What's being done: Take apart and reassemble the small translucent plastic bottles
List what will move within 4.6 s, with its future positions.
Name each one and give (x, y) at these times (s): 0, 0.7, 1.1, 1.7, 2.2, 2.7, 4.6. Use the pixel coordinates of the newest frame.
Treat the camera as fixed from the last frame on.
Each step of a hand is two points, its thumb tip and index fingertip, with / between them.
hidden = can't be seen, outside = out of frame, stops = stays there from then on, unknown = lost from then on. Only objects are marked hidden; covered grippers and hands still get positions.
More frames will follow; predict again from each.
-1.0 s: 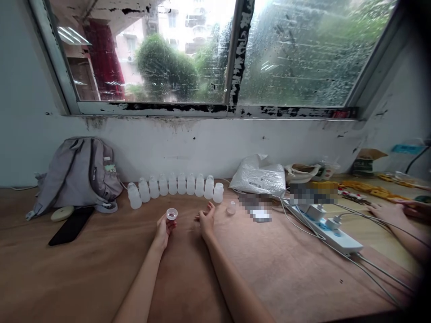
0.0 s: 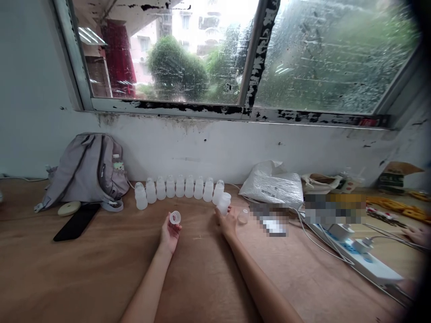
translucent plastic bottle: (217, 208) (194, 228) (194, 228) (198, 225) (200, 234) (192, 237) (189, 242)
bottle collar with nipple: (175, 218) (176, 220) (178, 222) (183, 222) (187, 227) (178, 229) (178, 231)
left hand: (171, 215)/(173, 216) (174, 215)/(176, 216) (178, 217)/(178, 220) (181, 217)/(177, 211) (187, 222)/(181, 209) (182, 217)/(184, 220) (184, 222)/(184, 224)

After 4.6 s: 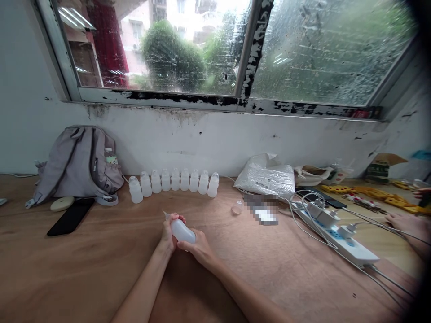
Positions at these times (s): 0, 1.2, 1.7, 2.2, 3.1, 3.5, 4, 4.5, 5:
translucent plastic bottle: (183, 232) (192, 222) (195, 224) (195, 224) (203, 232) (204, 232) (200, 227) (198, 219) (217, 203)
bottle collar with nipple: (173, 223) (199, 214) (205, 219) (206, 218) (212, 226) (212, 225) (206, 217) (200, 210) (218, 196)
clear dome cap: (237, 207) (240, 206) (222, 210) (212, 216) (215, 221) (215, 222) (212, 215) (201, 205) (219, 192)
left hand: (178, 214)/(178, 216) (197, 228)/(193, 217) (199, 231)/(194, 220) (200, 231)/(195, 219) (207, 239)/(205, 226) (208, 239)/(205, 225) (203, 232)/(200, 219) (195, 225)/(200, 219) (195, 232)/(198, 225)
right hand: (178, 244)/(184, 240) (235, 206)/(245, 199) (225, 206)/(225, 204) (212, 211)/(212, 212) (217, 211)/(215, 221) (217, 213)/(214, 221) (208, 215)/(208, 213) (196, 225)/(196, 216) (211, 211)/(215, 206)

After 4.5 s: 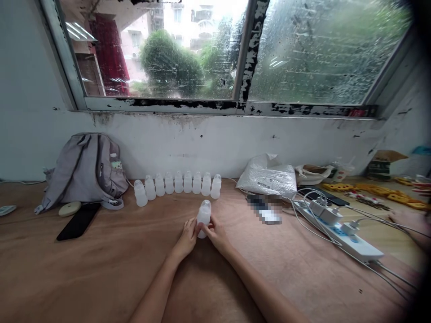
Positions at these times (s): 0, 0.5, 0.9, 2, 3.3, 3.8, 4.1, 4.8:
translucent plastic bottle: (203, 220) (221, 204) (227, 192) stops
bottle collar with nipple: (205, 211) (221, 198) hidden hidden hidden hidden hidden hidden
clear dome cap: (206, 205) (223, 193) (229, 183) stops
translucent plastic bottle: (140, 195) (140, 195) (140, 195) (140, 195) hidden (198, 225) (198, 230) (201, 235)
clear dome cap: (138, 184) (138, 184) (138, 184) (138, 184) hidden (215, 215) (215, 219) (218, 220)
right hand: (201, 226)/(201, 217) (215, 212)/(219, 207) (222, 201)/(226, 196) (225, 205)/(225, 203) (210, 208)/(212, 215) (219, 206)/(211, 216) (213, 213)/(216, 223) (220, 213)/(222, 223)

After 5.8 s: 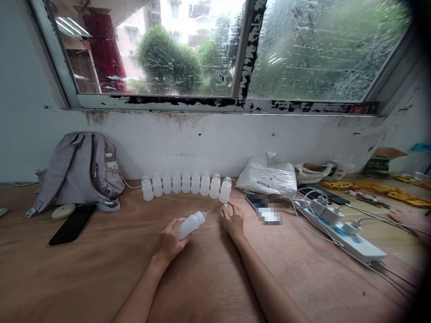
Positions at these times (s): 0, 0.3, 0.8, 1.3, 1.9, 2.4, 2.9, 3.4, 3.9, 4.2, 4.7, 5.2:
translucent plastic bottle: (190, 225) (192, 227) (197, 235) (193, 234) (194, 231) (172, 211) (134, 205) (136, 199) stops
white screw collar ring: (200, 217) (202, 219) (207, 228) (205, 216) (212, 216) (209, 215) (198, 223) (198, 222) (194, 227) (190, 228) (159, 215) (155, 215)
clear silicone nipple: (205, 214) (207, 215) (209, 213) (211, 211) (213, 212) (214, 213) (203, 221) (203, 219) (199, 216) (197, 215) (193, 213) (193, 211)
left hand: (189, 233)/(187, 220) (191, 235)/(189, 223) (202, 239)/(197, 240) (187, 225)/(201, 237) (190, 226)/(196, 234) (175, 219)/(171, 211) (142, 207)/(134, 204) (142, 202)/(131, 197) (195, 236)/(196, 220) (191, 235)/(194, 223) (161, 217)/(158, 208) (154, 211)/(153, 203)
right hand: (226, 207)/(227, 202) (209, 211)/(206, 216) (205, 216)/(210, 226) (206, 215)/(203, 216) (212, 211)/(210, 215) (216, 210)/(213, 208) (201, 223)/(199, 217) (200, 222)/(199, 219) (197, 227)/(198, 226) (197, 230)/(194, 226) (196, 214)/(195, 212) (197, 212)/(193, 207)

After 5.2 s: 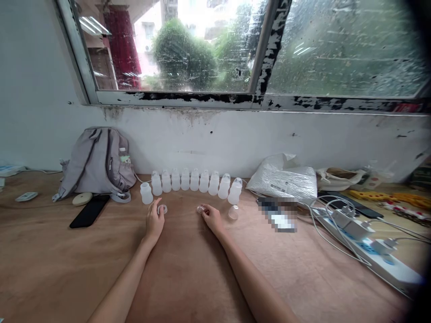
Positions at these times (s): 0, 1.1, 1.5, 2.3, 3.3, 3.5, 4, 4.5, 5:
translucent plastic bottle: (157, 184) (171, 176) (191, 216) (188, 213) (197, 231) (200, 229) (209, 240) (197, 229) (199, 229)
clear dome cap: (156, 174) (163, 167) (190, 207) (187, 200) (200, 200) (207, 197) (250, 178) (223, 204) (225, 208)
bottle collar with nipple: hidden (165, 170) (174, 184) (187, 207) (201, 209) (204, 210) (211, 219) (192, 212) (194, 211)
left hand: (162, 205)/(161, 198) (168, 172)/(162, 166) (193, 212)/(188, 204) (195, 218)/(191, 212) (202, 226)/(206, 231) (203, 225)/(211, 229) (212, 236)/(220, 235) (197, 219)/(203, 220) (200, 220)/(204, 220)
right hand: (203, 210)/(200, 205) (202, 210)/(199, 207) (203, 209)/(198, 207) (205, 206)/(200, 204) (194, 201)/(197, 204) (204, 194)/(205, 196) (247, 178)/(244, 176) (221, 204)/(221, 201) (222, 212)/(222, 207)

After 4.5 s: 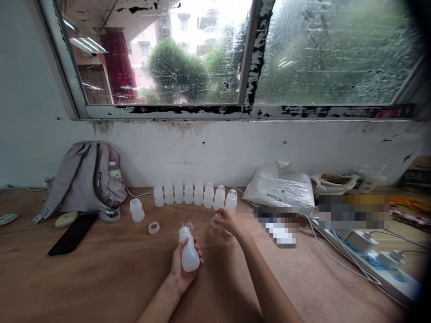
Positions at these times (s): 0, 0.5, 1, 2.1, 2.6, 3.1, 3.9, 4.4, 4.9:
translucent plastic bottle: (189, 252) (191, 252) (194, 256) (184, 273) (180, 261) (188, 271) (187, 264) (188, 262) (181, 251)
bottle collar with nipple: (185, 231) (187, 231) (190, 233) (185, 232) (182, 231) (188, 238) (192, 228) (196, 229) (197, 227)
left hand: (190, 240)/(196, 240) (192, 241)/(198, 241) (197, 244)/(201, 244) (186, 267)/(196, 264) (183, 255)/(190, 255) (193, 266)/(201, 265) (186, 245)/(200, 245) (188, 245)/(201, 246) (189, 251)/(187, 238)
right hand: (215, 219)/(215, 216) (217, 228)/(218, 222) unknown

